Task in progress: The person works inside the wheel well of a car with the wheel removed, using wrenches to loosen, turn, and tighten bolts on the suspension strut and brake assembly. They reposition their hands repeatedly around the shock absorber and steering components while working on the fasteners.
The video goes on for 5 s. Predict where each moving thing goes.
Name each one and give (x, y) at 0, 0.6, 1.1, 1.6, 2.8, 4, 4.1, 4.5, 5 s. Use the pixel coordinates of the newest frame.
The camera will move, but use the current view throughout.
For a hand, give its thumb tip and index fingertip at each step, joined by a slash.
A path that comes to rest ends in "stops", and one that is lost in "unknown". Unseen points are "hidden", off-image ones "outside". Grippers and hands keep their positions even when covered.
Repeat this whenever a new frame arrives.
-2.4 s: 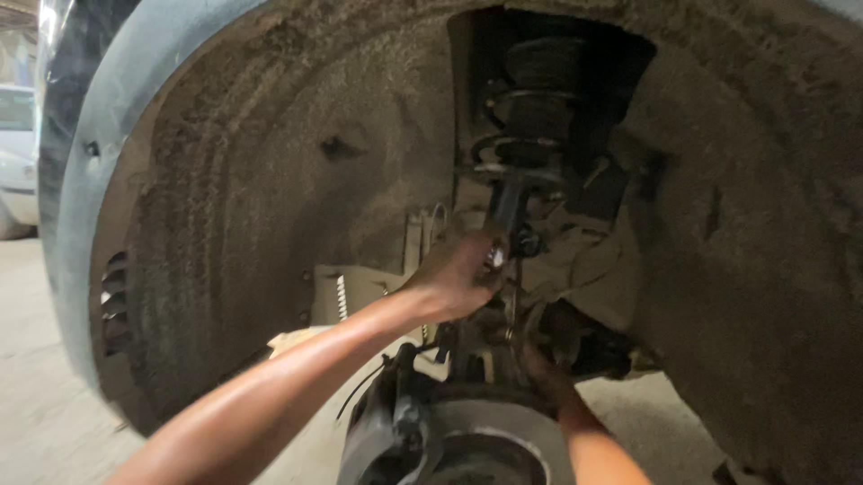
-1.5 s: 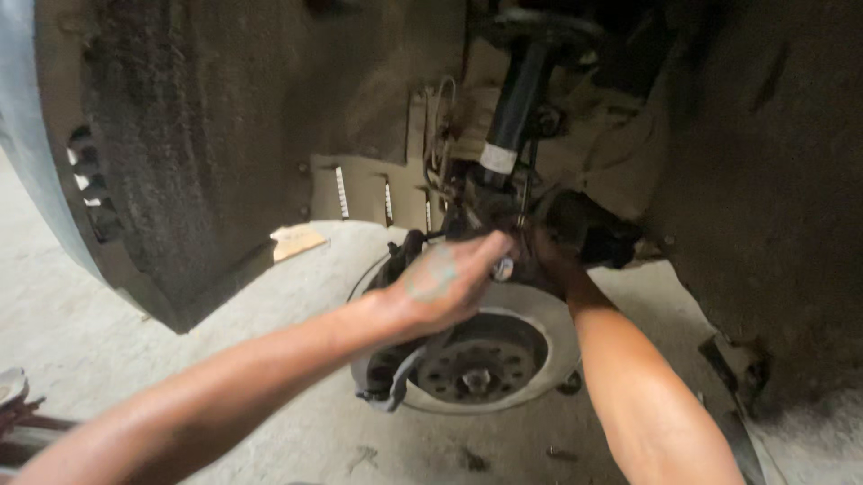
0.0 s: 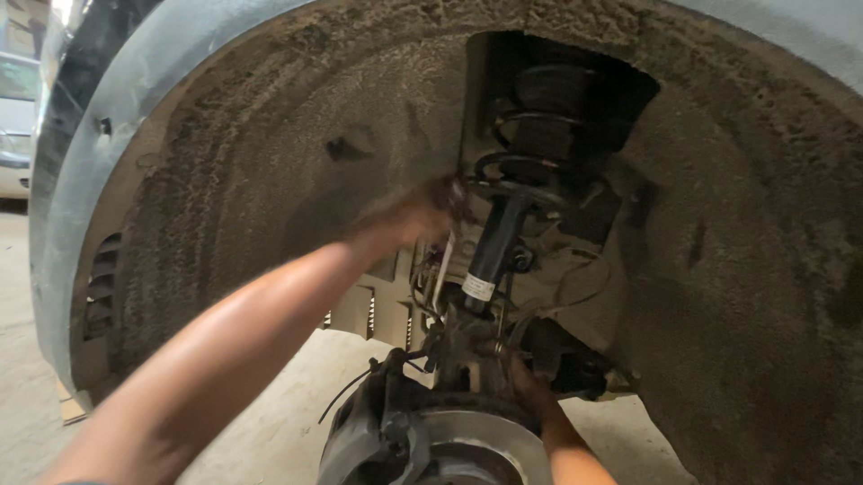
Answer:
silver wrench: (449, 240) (467, 348) (467, 366) (427, 275) (451, 243) (451, 254) (469, 261) (428, 340) (451, 267)
left hand: (475, 226)/(475, 196) (472, 364)/(478, 332) (475, 401)/(474, 360) (430, 289)/(445, 266) (471, 232)/(463, 211) (466, 236)/(468, 227) (469, 264)/(474, 248) (424, 354)/(448, 324) (481, 253)/(481, 238)

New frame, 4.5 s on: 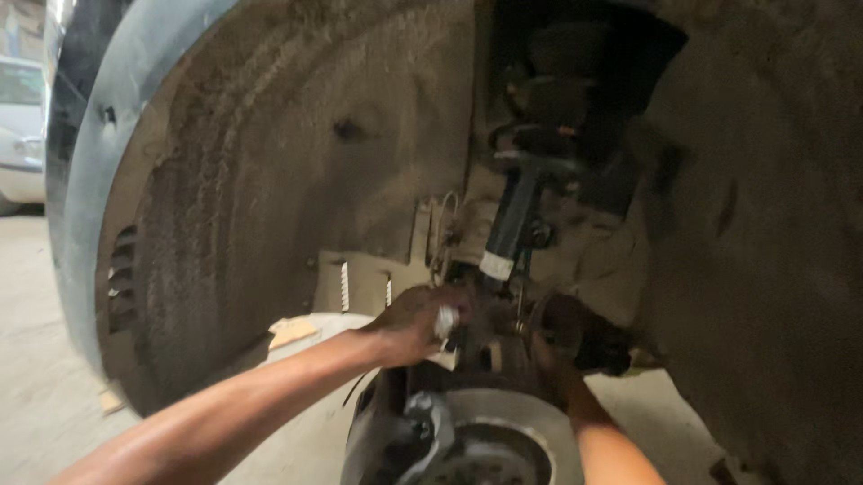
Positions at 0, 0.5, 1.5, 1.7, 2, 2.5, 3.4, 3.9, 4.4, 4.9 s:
silver wrench: (446, 319) (466, 244) (472, 243) (461, 233) (481, 229) (461, 254) (468, 240) (472, 227) (450, 324) (442, 219)
left hand: (442, 333)/(466, 302) (497, 227)/(497, 211) (463, 265)/(472, 247) (478, 230)/(471, 223) (490, 239)/(473, 222) (469, 272)/(467, 251) (481, 250)/(476, 227) (495, 220)/(484, 193) (457, 341)/(474, 317) (453, 202)/(447, 190)

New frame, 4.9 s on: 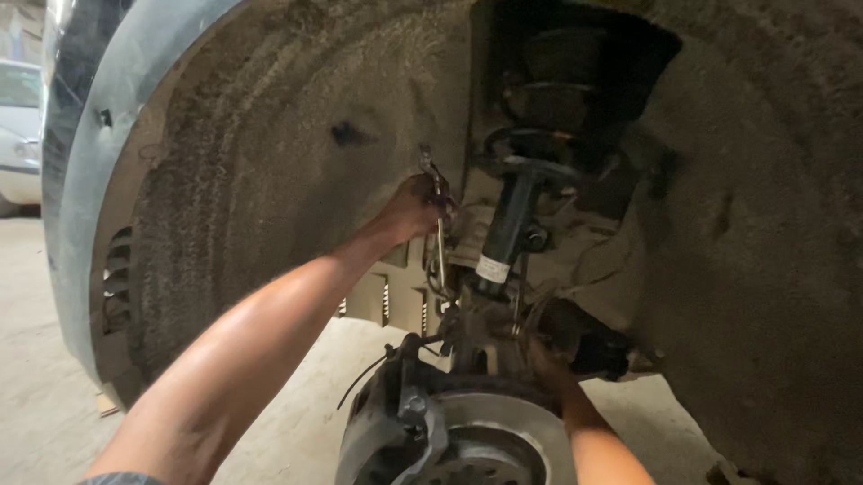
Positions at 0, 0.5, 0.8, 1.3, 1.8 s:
silver wrench: (440, 222) (461, 274) (432, 299) (457, 229) (433, 337)
left hand: (452, 206)/(445, 194) (462, 295)/(475, 284) (435, 311)/(429, 296) (476, 211)/(468, 197) (439, 347)/(445, 337)
right hand: (527, 321)/(506, 322) (522, 321)/(501, 327) (520, 321)/(498, 329) (513, 323)/(487, 332) (514, 325)/(485, 336)

